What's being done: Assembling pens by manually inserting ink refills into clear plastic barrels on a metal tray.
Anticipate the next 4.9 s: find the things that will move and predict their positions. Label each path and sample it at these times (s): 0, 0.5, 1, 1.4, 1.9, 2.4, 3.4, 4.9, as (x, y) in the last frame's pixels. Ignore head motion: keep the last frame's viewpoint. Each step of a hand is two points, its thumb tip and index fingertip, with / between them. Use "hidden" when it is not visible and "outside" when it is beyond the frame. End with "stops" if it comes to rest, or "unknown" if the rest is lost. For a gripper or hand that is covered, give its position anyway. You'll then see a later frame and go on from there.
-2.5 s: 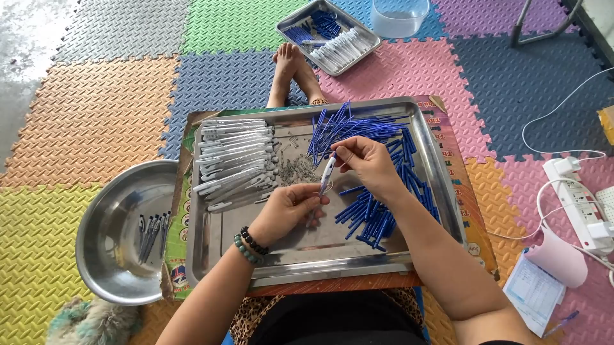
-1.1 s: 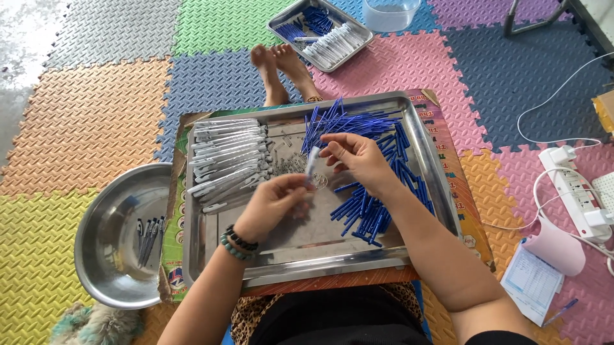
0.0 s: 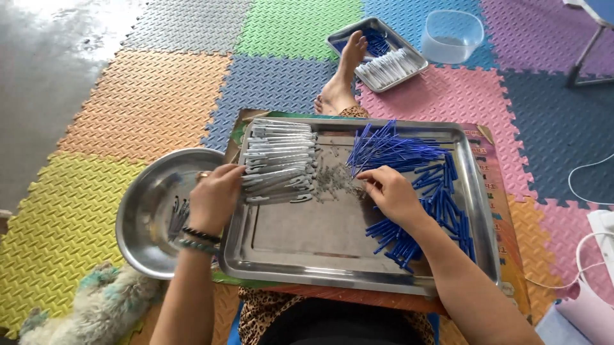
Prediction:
clear pen barrel with white clip: (269, 174) (272, 170) (332, 158) (352, 198) (345, 212) (356, 195) (335, 175) (349, 210)
thin blue ink refill: hidden hidden hidden hidden hidden hidden (353, 172) (378, 166)
left hand: (242, 180)/(246, 169) (247, 178)/(247, 172) (329, 141)/(336, 140) (363, 187)/(364, 178) (363, 190)/(358, 182) (362, 195)/(364, 176) (339, 172)/(338, 152) (359, 200)/(364, 180)
right hand: (367, 185)/(358, 177) (363, 185)/(357, 175) (377, 166)/(380, 158) (361, 177)/(367, 170) (359, 182)/(365, 175) (367, 176)/(365, 173) (371, 168)/(361, 165) (374, 164)/(379, 158)

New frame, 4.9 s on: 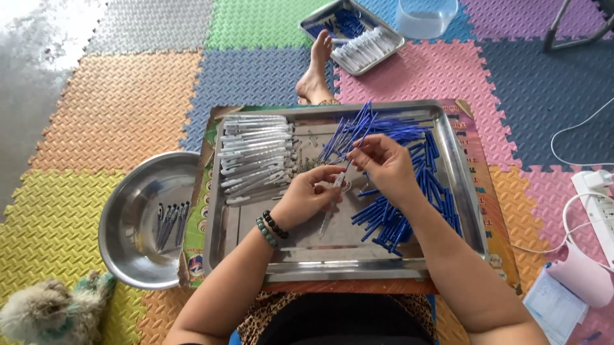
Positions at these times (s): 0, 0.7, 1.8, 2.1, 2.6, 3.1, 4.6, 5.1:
clear pen barrel with white clip: (332, 201) (337, 197) (311, 178) (320, 182) (324, 185) (326, 190) (335, 199) (335, 199)
thin blue ink refill: (355, 153) (352, 166) hidden hidden hidden hidden hidden hidden
blue plastic pen tube: hidden hidden hidden hidden hidden (362, 177) (345, 158) (347, 160)
left hand: (340, 189)/(343, 168) (343, 192)/(348, 169) (309, 161)/(304, 132) (322, 171)/(321, 144) (325, 174)/(323, 148) (330, 176)/(327, 154) (341, 187)/(343, 168) (339, 187)/(342, 170)
right hand: (351, 151)/(355, 145) (351, 158)/(353, 144) (334, 202)/(333, 200) (374, 198)/(378, 194) (373, 187)/(375, 181) (365, 183)/(365, 176) (348, 147)/(343, 139) (350, 150)/(348, 142)

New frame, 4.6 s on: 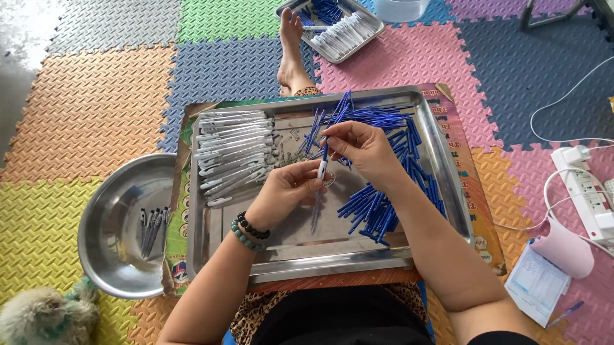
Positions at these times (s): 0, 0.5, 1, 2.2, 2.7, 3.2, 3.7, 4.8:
clear pen barrel with white clip: (319, 194) (318, 194) (317, 191) (316, 178) (315, 175) (317, 176) (317, 175) (123, 208)
left hand: (324, 180)/(325, 160) (322, 181)/(324, 163) (321, 178)/(325, 163) (318, 185)/(322, 162) (319, 185)/(321, 164) (316, 187)/(320, 166) (318, 188)/(322, 168) (128, 223)/(114, 207)
right hand: (328, 140)/(323, 131) (330, 142)/(328, 134) (328, 143)/(323, 134) (336, 136)/(331, 130) (331, 141)/(328, 145) (333, 145)/(329, 148) (331, 141)/(336, 153) (323, 168)/(321, 167)

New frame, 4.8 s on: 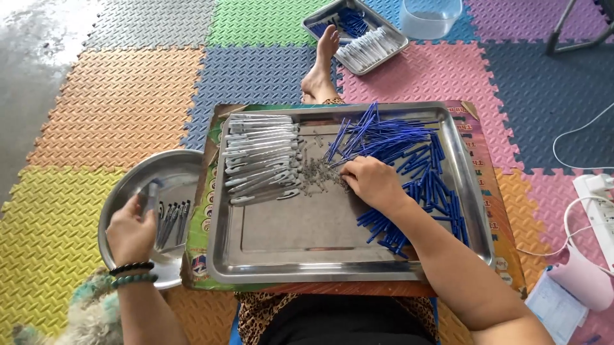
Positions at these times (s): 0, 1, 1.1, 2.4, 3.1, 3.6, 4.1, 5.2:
clear pen barrel with white clip: hidden (258, 173) (258, 170) (326, 187) (321, 196) (320, 194) (320, 190) (323, 198)
left hand: (153, 214)/(141, 197) (230, 188)/(230, 182) (233, 181)/(232, 175) (333, 179)/(333, 170) (333, 182)/(333, 173) (324, 170)/(331, 155) (321, 167)/(324, 151) (331, 177)/(337, 162)
right hand: (345, 176)/(343, 175) (357, 172)/(353, 168) (357, 168)/(354, 165) (345, 168)/(343, 164) (341, 170)/(337, 165) (353, 156)/(350, 153) (350, 160)/(350, 157) (356, 155)/(350, 152)

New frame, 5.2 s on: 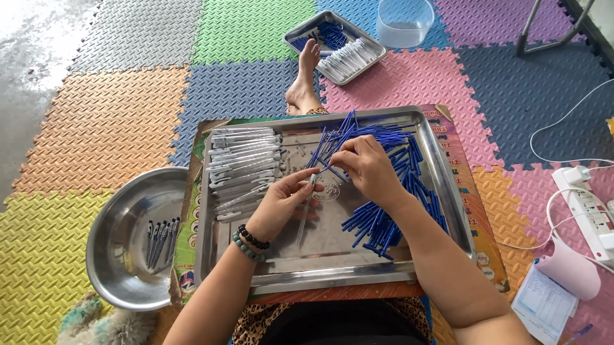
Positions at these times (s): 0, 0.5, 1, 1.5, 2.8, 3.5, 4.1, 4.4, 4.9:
clear pen barrel with white clip: (306, 206) (311, 217) (306, 202) (303, 199) (289, 189) (323, 251) (309, 208) (306, 202) (310, 210)
thin blue ink refill: (328, 167) (324, 186) hidden hidden hidden hidden hidden hidden hidden
pile of blue plastic pen tubes: (386, 215) (386, 215) (386, 215) (386, 215) (367, 198) (358, 193) stops
blue plastic pen tube: hidden hidden hidden hidden hidden hidden hidden (324, 163) (324, 177)
left hand: (312, 185)/(318, 170) (322, 198)/(326, 180) (304, 179)/(308, 163) (300, 175)/(303, 161) (274, 164)/(276, 148) (340, 236)/(348, 229) (313, 190)/(316, 175) (307, 185)/(310, 170) (317, 192)/(319, 178)
right hand: (336, 162)/(330, 159) (323, 177)/(314, 175) (346, 167)/(344, 165) (360, 179)/(360, 174) (353, 225)/(357, 199) (425, 235)/(432, 212) (369, 179)/(353, 169) (331, 159)/(330, 157) (329, 172)/(327, 170)

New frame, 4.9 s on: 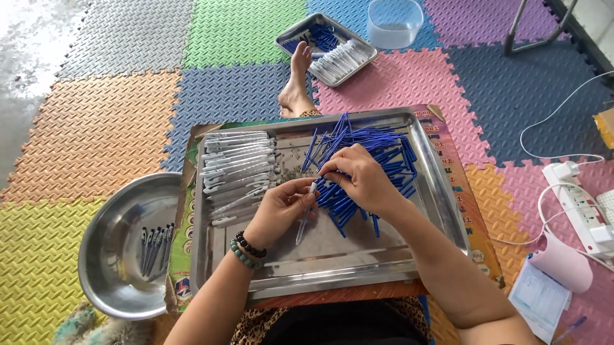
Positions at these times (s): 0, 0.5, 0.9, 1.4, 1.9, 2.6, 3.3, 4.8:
clear pen barrel with white clip: (306, 213) (308, 218) (308, 213) (308, 212) (306, 213) (121, 214) hidden hidden
clear pen barrel with white clip: hidden hidden hidden hidden hidden hidden (245, 192) (311, 204)
left hand: (313, 194)/(314, 180) (315, 198)/(319, 186) (313, 192)/(319, 185) (310, 190)/(316, 185) (311, 190)/(317, 183) (132, 215)/(126, 201) (242, 204)/(244, 199) (321, 192)/(315, 174)
right hand: (324, 174)/(322, 172) (325, 166)/(324, 160) (318, 172)/(315, 167) (318, 174)/(309, 173) (314, 174)/(309, 174) (303, 196)/(304, 192) (310, 189)/(305, 185) (334, 166)/(337, 155)

